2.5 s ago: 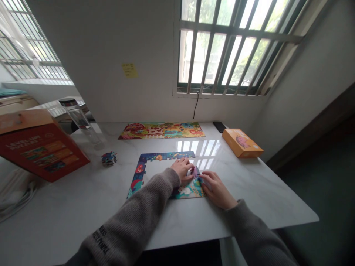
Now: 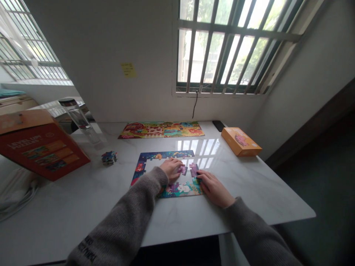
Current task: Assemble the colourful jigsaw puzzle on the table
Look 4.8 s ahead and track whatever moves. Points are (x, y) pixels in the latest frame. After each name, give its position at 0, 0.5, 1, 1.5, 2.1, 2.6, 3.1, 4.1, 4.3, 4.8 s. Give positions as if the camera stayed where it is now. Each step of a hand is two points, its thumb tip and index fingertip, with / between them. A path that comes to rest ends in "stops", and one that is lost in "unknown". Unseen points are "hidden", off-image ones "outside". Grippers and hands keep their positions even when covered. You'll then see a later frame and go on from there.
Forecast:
purple jigsaw edge piece: (183, 169) (183, 165) (190, 161) stops
left hand: (178, 174)/(183, 167) (182, 168)/(181, 165) (191, 163)/(193, 161) (188, 160)/(190, 158) (189, 163)/(191, 159) (191, 162)/(191, 160) (191, 164)/(192, 161) (186, 155)/(190, 151) (188, 155)/(192, 153) (188, 156)/(192, 155)
right hand: (202, 182)/(196, 179) (203, 182)/(196, 179) (203, 183)/(196, 179) (202, 174)/(196, 168) (195, 160)/(191, 158) (194, 161)/(192, 158) (196, 165)/(193, 161) stops

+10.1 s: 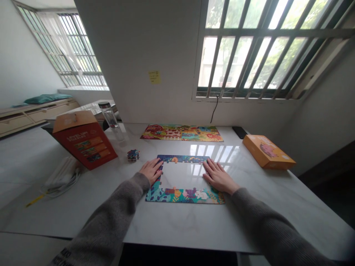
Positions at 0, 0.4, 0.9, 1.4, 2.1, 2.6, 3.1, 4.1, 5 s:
stack of jigsaw pieces: (133, 155) (133, 155) (133, 155) (135, 158) (141, 157) (185, 173) (188, 172) (187, 178) (188, 180)
left hand: (160, 171)/(162, 162) (159, 170)/(162, 163) (143, 158)/(129, 147) (140, 162)/(133, 151) (146, 161)/(145, 151) (188, 182)/(190, 161) (188, 181)/(187, 160) (184, 182)/(185, 169) (180, 176)/(181, 166)
right hand: (204, 174)/(203, 163) (206, 172)/(204, 163) (208, 168)/(207, 158) (208, 169)/(208, 158) (210, 166)/(210, 155) (191, 170)/(191, 159) (192, 169)/(190, 164) (193, 174)/(190, 168) (194, 175)/(193, 164)

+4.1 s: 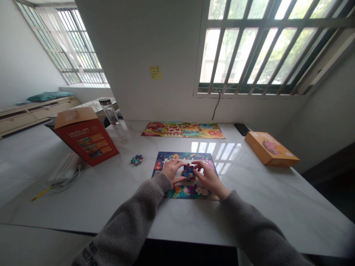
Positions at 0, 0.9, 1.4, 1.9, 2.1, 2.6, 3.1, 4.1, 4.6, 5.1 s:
stack of jigsaw pieces: (188, 174) (189, 176) (189, 176) (188, 173) (184, 171) (178, 172) stops
blue jigsaw piece: (189, 171) (191, 164) (201, 164) (200, 167) (199, 169) (194, 172) (193, 174) (193, 174) (193, 174) hidden
red jigsaw piece: hidden hidden hidden hidden hidden hidden (178, 168) (195, 166) (194, 171) hidden
left hand: (186, 179)/(186, 165) (182, 172)/(182, 162) (188, 183)/(193, 169) (186, 179)/(193, 169) (181, 177)/(188, 168) (175, 177)/(182, 167) (173, 173)/(174, 166) (176, 176)/(177, 163) (175, 176)/(176, 168) (174, 175)/(176, 170)
right hand: (194, 170)/(191, 165) (195, 171)/(194, 160) (206, 170)/(205, 166) (204, 172)/(203, 168) (202, 173)/(202, 170) (200, 176)/(198, 174) (201, 171)/(197, 167) (197, 171)/(197, 168) (197, 172)/(197, 172) (184, 176)/(183, 171)

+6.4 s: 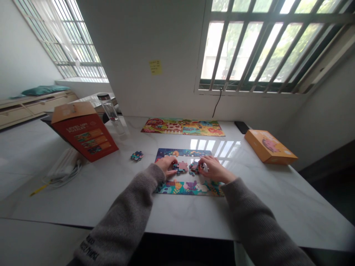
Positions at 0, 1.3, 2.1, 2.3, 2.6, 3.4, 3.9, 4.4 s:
dark navy jigsaw piece: hidden (187, 160) (181, 162) (182, 165) (192, 158) (198, 155) stops
teal jigsaw piece: hidden hidden (178, 171) (178, 171) (177, 169) (175, 169) (175, 169) (170, 165)
left hand: (175, 172)/(176, 165) (186, 167)/(182, 158) (177, 168)/(175, 158) (178, 170)/(178, 159) (176, 175)/(180, 163) (170, 174)/(173, 166) (169, 174)/(175, 165) (163, 169)/(166, 164)
right hand: (201, 170)/(200, 166) (192, 160)/(190, 158) (186, 169)/(184, 162) (187, 168)/(185, 164) (196, 163)/(196, 157) (201, 159)/(202, 152) stops

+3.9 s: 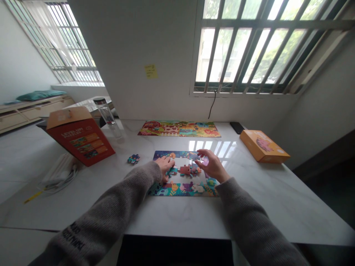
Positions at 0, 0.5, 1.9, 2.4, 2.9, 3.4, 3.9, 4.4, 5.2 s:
dark navy jigsaw piece: (193, 156) (194, 156) (174, 159) stops
teal jigsaw piece: (171, 171) (166, 168) (128, 173) stops
blue multicoloured jigsaw piece: (133, 159) (133, 159) (133, 159) (133, 159) (133, 159) (133, 159) (135, 158) (135, 156) (138, 151)
left hand: (166, 176)/(172, 167) (159, 172)/(163, 166) (167, 160)/(173, 156) (170, 164)/(172, 159) (172, 165)/(173, 159) (171, 163)/(173, 158) (138, 162)/(135, 156) (137, 159)/(136, 156) (139, 155)/(138, 152)
right hand: (197, 161)/(197, 153) (197, 161)/(198, 151) (176, 163)/(174, 156) (176, 164)/(174, 160) (176, 164)/(172, 160) (176, 163)/(173, 160) (177, 164)/(173, 161) (178, 165)/(174, 162) (183, 164)/(179, 161)

